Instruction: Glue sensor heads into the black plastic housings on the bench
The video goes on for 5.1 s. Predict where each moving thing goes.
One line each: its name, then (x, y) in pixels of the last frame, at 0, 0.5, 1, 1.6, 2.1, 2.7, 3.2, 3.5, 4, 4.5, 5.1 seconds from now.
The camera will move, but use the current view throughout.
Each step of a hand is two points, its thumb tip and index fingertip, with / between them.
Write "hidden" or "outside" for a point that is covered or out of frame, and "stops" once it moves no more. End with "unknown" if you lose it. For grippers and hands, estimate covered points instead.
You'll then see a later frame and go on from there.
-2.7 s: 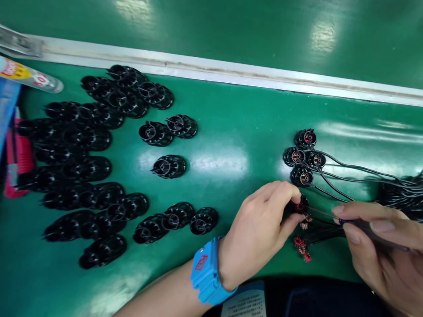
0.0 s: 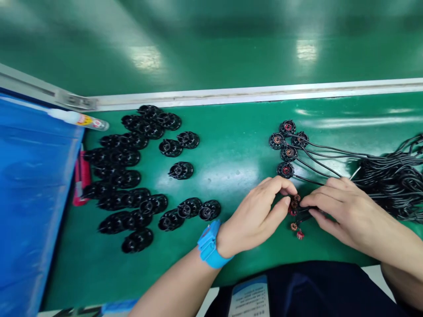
screwdriver with dark handle: (354, 175) (340, 206) (334, 206) (346, 206) (353, 203) (345, 218) (348, 222) (349, 222) hidden hidden (355, 207)
black plastic housing: (190, 208) (190, 208) (190, 208) (190, 208) (190, 208) (190, 208) (190, 208) (190, 208) (200, 201) (210, 195) (256, 178)
red sensor head on black cable: (293, 210) (295, 206) (294, 200) (300, 202) (303, 196) (301, 203) (301, 206) (301, 205) (390, 174) outside (358, 182)
left hand: (288, 199)/(299, 197) (296, 210)/(297, 201) (295, 205)/(290, 188) (307, 217)/(302, 187) (307, 232)/(304, 195) (305, 214)/(297, 204) (307, 220)/(294, 199) (305, 218)/(288, 202) unknown
right hand: (313, 212)/(300, 207) (321, 206)/(314, 204) (307, 210)/(305, 195) (319, 203)/(317, 198) (324, 198)/(323, 187) (308, 207)/(304, 197) (312, 206)/(309, 209) (311, 205)/(307, 205) (385, 176)/(377, 181) (418, 153)/(409, 167) (326, 216)/(321, 210)

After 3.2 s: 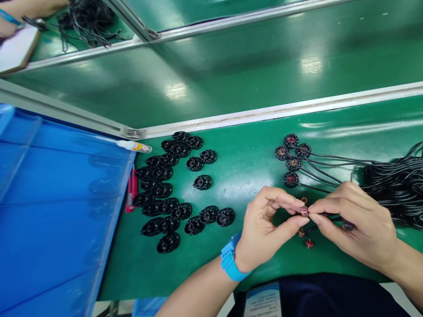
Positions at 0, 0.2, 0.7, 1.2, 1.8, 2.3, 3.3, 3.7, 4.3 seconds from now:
screwdriver with dark handle: (348, 225) (350, 226) hidden hidden (353, 212) (353, 217) (350, 217) (349, 216) (350, 213)
black plastic housing: (210, 214) (210, 214) (218, 208) (226, 203) (265, 187) stops
red sensor head on black cable: (304, 211) (304, 210) (383, 179) outside (356, 187) (311, 208) (309, 208) stops
right hand: (314, 211)/(311, 214) (314, 211)/(309, 210) (379, 181)/(373, 185) (409, 158)/(407, 172) (328, 221)/(321, 215) (314, 216)/(314, 206) (313, 217)/(309, 202) (312, 218)/(309, 203) (316, 212)/(309, 200)

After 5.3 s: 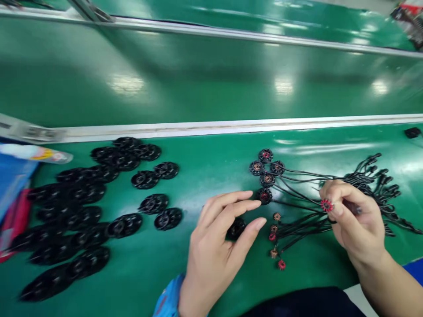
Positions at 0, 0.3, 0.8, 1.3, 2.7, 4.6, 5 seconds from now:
screwdriver with dark handle: (356, 210) (344, 201) (329, 188) (323, 190) hidden hidden hidden
black plastic housing: (238, 207) (238, 207) (237, 208) (256, 222) (272, 221) (266, 201) (266, 201)
red sensor head on black cable: (327, 205) (358, 176) (275, 215) (272, 220) (273, 221) (267, 201) (267, 201)
left hand: (255, 217)/(258, 207) (250, 211)/(246, 197) (238, 233)/(236, 206) (257, 229)/(259, 214) (274, 226)/(273, 212) (278, 245)/(280, 246) (286, 253)/(280, 240)
right hand: (329, 206)/(327, 205) (352, 176)/(346, 186) (287, 218)/(282, 213) (282, 224)/(276, 221) unknown

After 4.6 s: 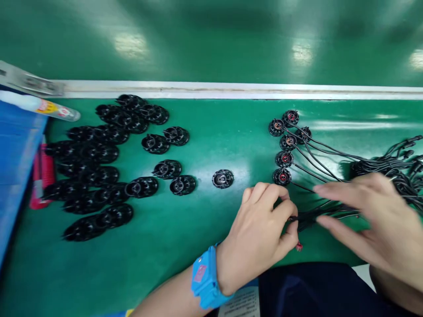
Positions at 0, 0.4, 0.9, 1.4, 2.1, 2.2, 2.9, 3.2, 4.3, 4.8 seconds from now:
screwdriver with dark handle: hidden hidden (365, 176) (357, 203) hidden hidden hidden hidden (359, 174) (351, 189)
black plastic housing: (264, 213) (264, 213) (264, 213) (264, 213) (270, 201) (269, 201) (279, 201) (281, 203) (286, 203) (287, 200)
red sensor head on black cable: hidden (295, 217) (299, 214) (321, 201) (301, 204) (298, 204) (285, 198) (286, 200) hidden hidden
left hand: (292, 220)/(294, 221) (303, 229)/(298, 216) (299, 222)/(289, 200) (297, 225)/(282, 199) (271, 211)/(279, 193) (270, 216)/(277, 192) (281, 208)/(294, 184) (281, 207)/(302, 175) (285, 207)/(301, 183) (288, 206)/(294, 205)

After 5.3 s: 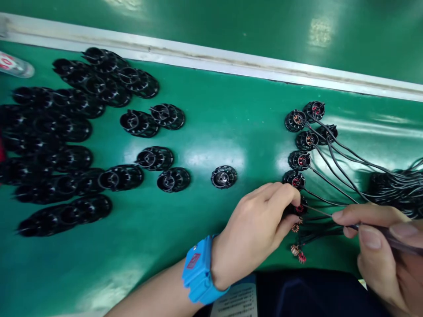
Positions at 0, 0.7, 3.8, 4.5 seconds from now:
screwdriver with dark handle: (377, 233) hidden hidden (411, 216)
black plastic housing: (297, 205) (297, 206) (305, 200) (305, 200)
red sensor head on black cable: (300, 208) (301, 206) (307, 202) (307, 202)
copper sensor head on black cable: (295, 250) (295, 250) (297, 232) (317, 251)
left hand: (291, 217)/(298, 208) (289, 215)/(298, 207) (292, 239)/(297, 233) (320, 267)/(318, 249)

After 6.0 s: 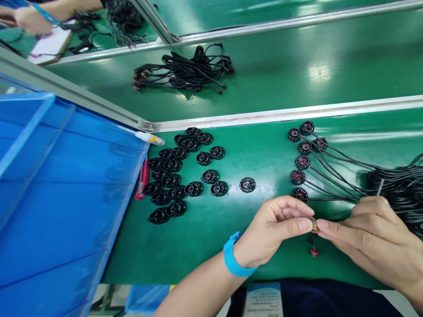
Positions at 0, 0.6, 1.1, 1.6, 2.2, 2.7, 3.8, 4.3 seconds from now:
screwdriver with dark handle: (380, 188) (375, 190) (388, 205) (406, 223) (368, 179) (364, 185) hidden hidden
black plastic housing: (247, 184) (247, 184) (247, 184) (283, 200) (284, 202) (295, 207) (303, 207) (300, 201)
copper sensor head on black cable: (314, 225) (320, 225) outside (351, 212) (309, 196) (305, 210) (306, 207) (306, 206)
left hand: (316, 227)/(311, 219) (326, 245)/(321, 219) unknown
right hand: (326, 227)/(321, 226) (333, 225)/(328, 228) outside (352, 208)/(353, 206) (313, 199)/(312, 197) (314, 212)/(310, 210) unknown

